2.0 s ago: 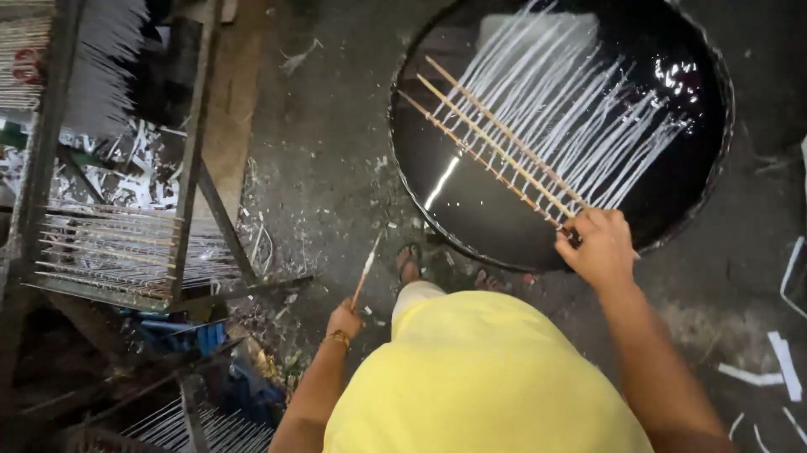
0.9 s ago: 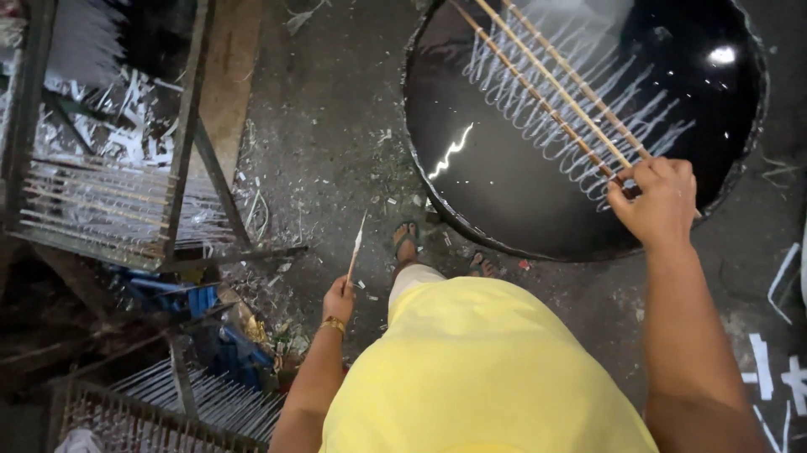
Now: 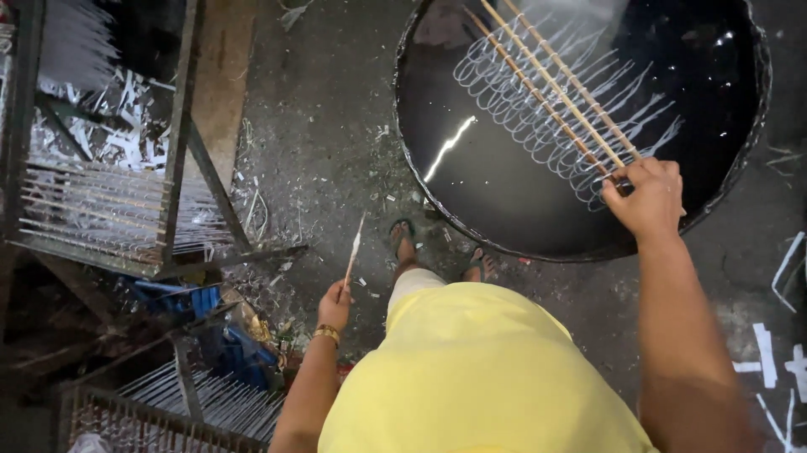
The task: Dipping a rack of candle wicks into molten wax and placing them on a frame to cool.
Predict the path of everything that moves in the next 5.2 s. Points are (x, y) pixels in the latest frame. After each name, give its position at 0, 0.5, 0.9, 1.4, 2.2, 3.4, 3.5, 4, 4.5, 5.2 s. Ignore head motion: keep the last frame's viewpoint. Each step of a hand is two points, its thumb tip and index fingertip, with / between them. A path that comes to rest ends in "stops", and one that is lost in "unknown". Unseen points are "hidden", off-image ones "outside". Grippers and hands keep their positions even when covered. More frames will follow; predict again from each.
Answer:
bunch of wooden rods with hanging white wicks: (557, 94) (580, 76) outside outside outside outside outside outside outside outside
thin wax-coated stick: (354, 249) (389, 163) (520, 126) (578, 110) (582, 92) (584, 108) (571, 122) (521, 162) (502, 148) (526, 159)
left hand: (345, 287)/(351, 281) (355, 221)/(366, 206) (437, 174)/(460, 151) (491, 145)/(519, 124) (489, 121)/(512, 97) (508, 129)/(527, 107) (508, 138)/(526, 118) (481, 167)/(486, 170) (431, 164)/(449, 148) (481, 163)/(496, 157)
right hand: (608, 184)/(616, 176) (650, 168)/(663, 158) outside outside outside outside outside outside outside outside

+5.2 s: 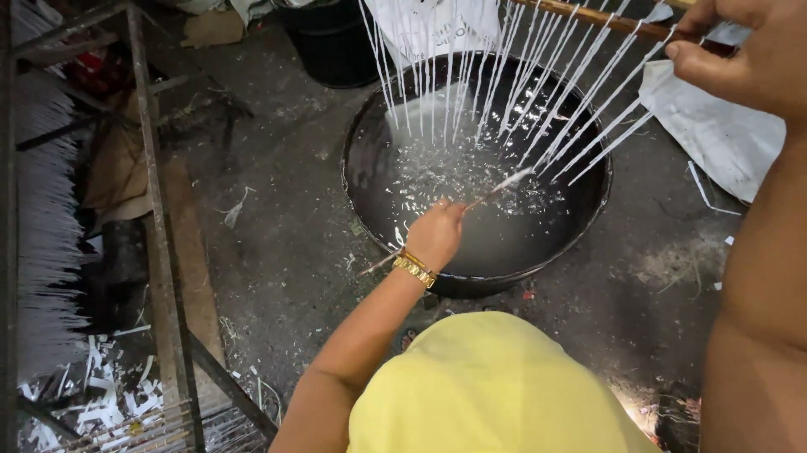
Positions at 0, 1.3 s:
bunch of wooden rods with hanging white wicks: (555, 38) (588, 38)
thin wax-coated stick: (485, 196) (488, 219)
left hand: (458, 216)/(464, 207) (451, 254)/(466, 238)
right hand: (671, 46)/(686, 34) (711, 45)/(727, 24)

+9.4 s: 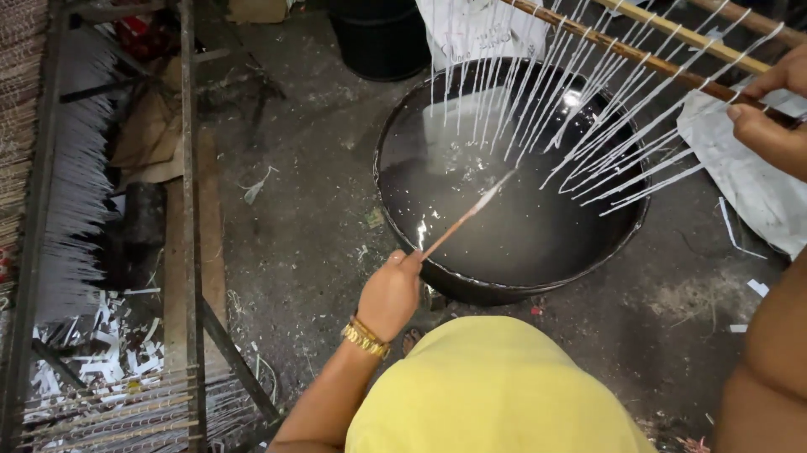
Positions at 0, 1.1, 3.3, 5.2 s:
thin wax-coated stick: (469, 213) (505, 196) (502, 223) (309, 224)
left hand: (411, 270)/(418, 250) (434, 269)/(439, 245) (439, 283)/(445, 262) (320, 357)/(310, 330)

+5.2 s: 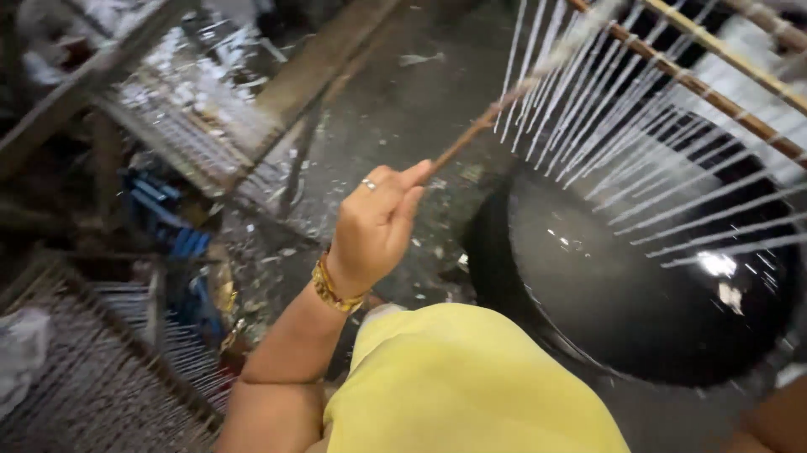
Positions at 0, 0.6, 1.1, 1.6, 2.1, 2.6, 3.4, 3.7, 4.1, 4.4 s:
bunch of wooden rods with hanging white wicks: hidden hidden outside (247, 42) (252, 72) (263, 83) stops
thin wax-coated stick: (523, 88) (92, 83) (76, 36) (57, 40) (86, 54) (107, 54) (79, 78) (105, 105) (87, 148) hidden
left hand: (417, 188)/(430, 165) (131, 195)/(137, 176) (107, 131)/(117, 119) (70, 114)/(87, 110) (76, 128)/(90, 121) (92, 135)/(109, 129) (83, 138)/(93, 129) (110, 158)/(114, 149) (142, 184)/(117, 173) (183, 166)/(185, 175)

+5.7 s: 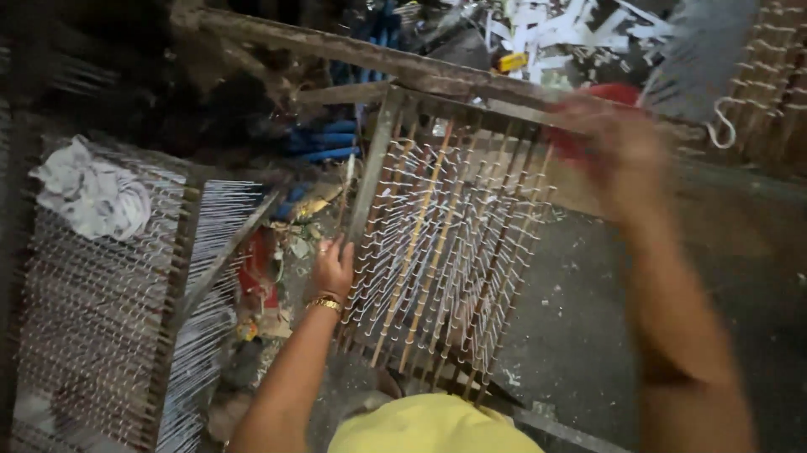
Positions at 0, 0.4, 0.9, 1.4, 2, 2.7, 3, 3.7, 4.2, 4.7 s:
thin wax-coated stick: (347, 189) (346, 192) (348, 192) (350, 190) (352, 195) hidden hidden hidden hidden (286, 272)
red-handled scissors: (586, 120) (455, 159) stops
bunch of wooden rods with hanging white wicks: (763, 69) (763, 69) (763, 69) (763, 69) (753, 75) (743, 53) (740, 34) (751, 22) outside outside
left hand: (350, 248)/(343, 240) (348, 250)/(339, 244) (348, 249)/(343, 249) (349, 250)/(339, 252) (351, 250)/(342, 252) (353, 251)/(342, 255) (353, 252)/(341, 255) (357, 252)/(349, 252) (352, 250)/(353, 253) (229, 278)/(250, 260)
right hand: (589, 118)/(583, 103) (486, 166)/(482, 160) (718, 145)/(732, 149) (717, 104)/(713, 91) (722, 142)/(733, 149) (709, 114)/(719, 108) (704, 84)/(711, 85) (719, 68)/(728, 77) outside outside

